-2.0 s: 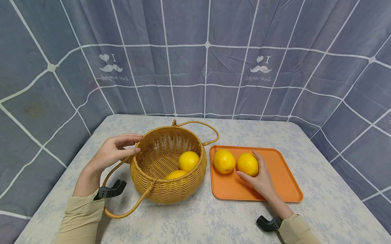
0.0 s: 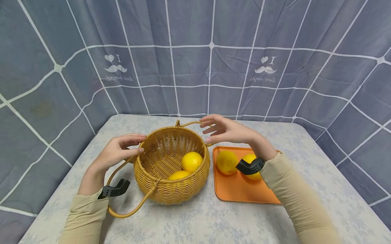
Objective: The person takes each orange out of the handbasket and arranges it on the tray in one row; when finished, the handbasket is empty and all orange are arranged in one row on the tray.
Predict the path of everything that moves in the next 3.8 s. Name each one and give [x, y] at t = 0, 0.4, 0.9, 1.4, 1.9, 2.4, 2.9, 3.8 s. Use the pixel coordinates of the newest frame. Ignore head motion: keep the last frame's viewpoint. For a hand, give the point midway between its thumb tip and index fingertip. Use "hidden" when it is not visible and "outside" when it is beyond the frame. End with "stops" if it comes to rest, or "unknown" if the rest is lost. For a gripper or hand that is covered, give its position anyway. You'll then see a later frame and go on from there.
yellow orange: [192, 162] [192, 162] [192, 162] [192, 162] [192, 162] [189, 168] [188, 172] [183, 177]
right hand: [201, 131] [177, 133] [168, 146] [168, 157] [171, 163] [171, 164] [173, 165] [175, 174]

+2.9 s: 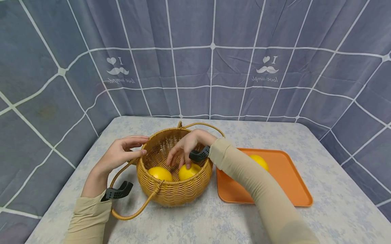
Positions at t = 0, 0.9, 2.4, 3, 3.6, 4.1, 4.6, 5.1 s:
yellow orange: [190, 173] [186, 178] [181, 177] [181, 176] [180, 173] [179, 171] [175, 167] [169, 158]
right hand: [175, 167] [178, 175] [174, 171] [174, 171] [173, 169] [173, 169] [172, 164] [167, 154]

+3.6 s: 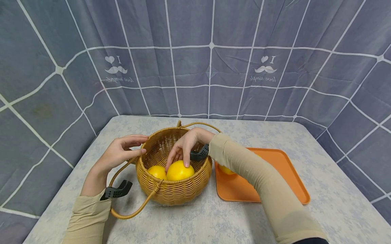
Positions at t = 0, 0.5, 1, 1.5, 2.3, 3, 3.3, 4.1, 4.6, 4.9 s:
yellow orange: [180, 172] [179, 170] [175, 166] [169, 158] [183, 143] [211, 136] [229, 135] [268, 145] [282, 153] [285, 158]
right hand: [173, 168] [173, 168] [171, 163] [166, 153] [182, 139] [211, 133] [230, 132] [267, 140] [282, 145] [283, 150]

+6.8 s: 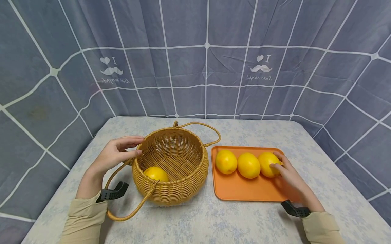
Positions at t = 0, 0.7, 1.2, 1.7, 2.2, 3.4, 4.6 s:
right hand: [272, 157] [267, 160] [266, 162] [266, 162] [266, 162] [266, 163] [217, 113]

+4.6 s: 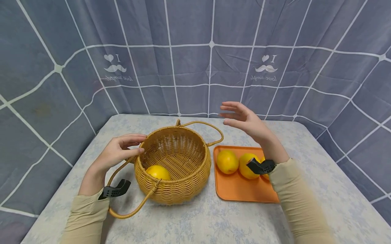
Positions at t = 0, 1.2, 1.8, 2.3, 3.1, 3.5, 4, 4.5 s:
right hand: [221, 113] [153, 131] [151, 157] [150, 166] [152, 173] stops

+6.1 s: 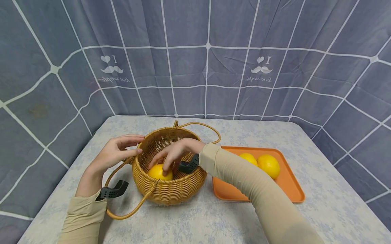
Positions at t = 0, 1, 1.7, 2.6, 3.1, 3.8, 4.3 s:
yellow orange: [160, 174] [164, 149] [211, 115] [283, 128] [300, 148] [294, 162] [292, 165]
right hand: [154, 172] [166, 143] [217, 110] [290, 129] [307, 152] [299, 162] [297, 165]

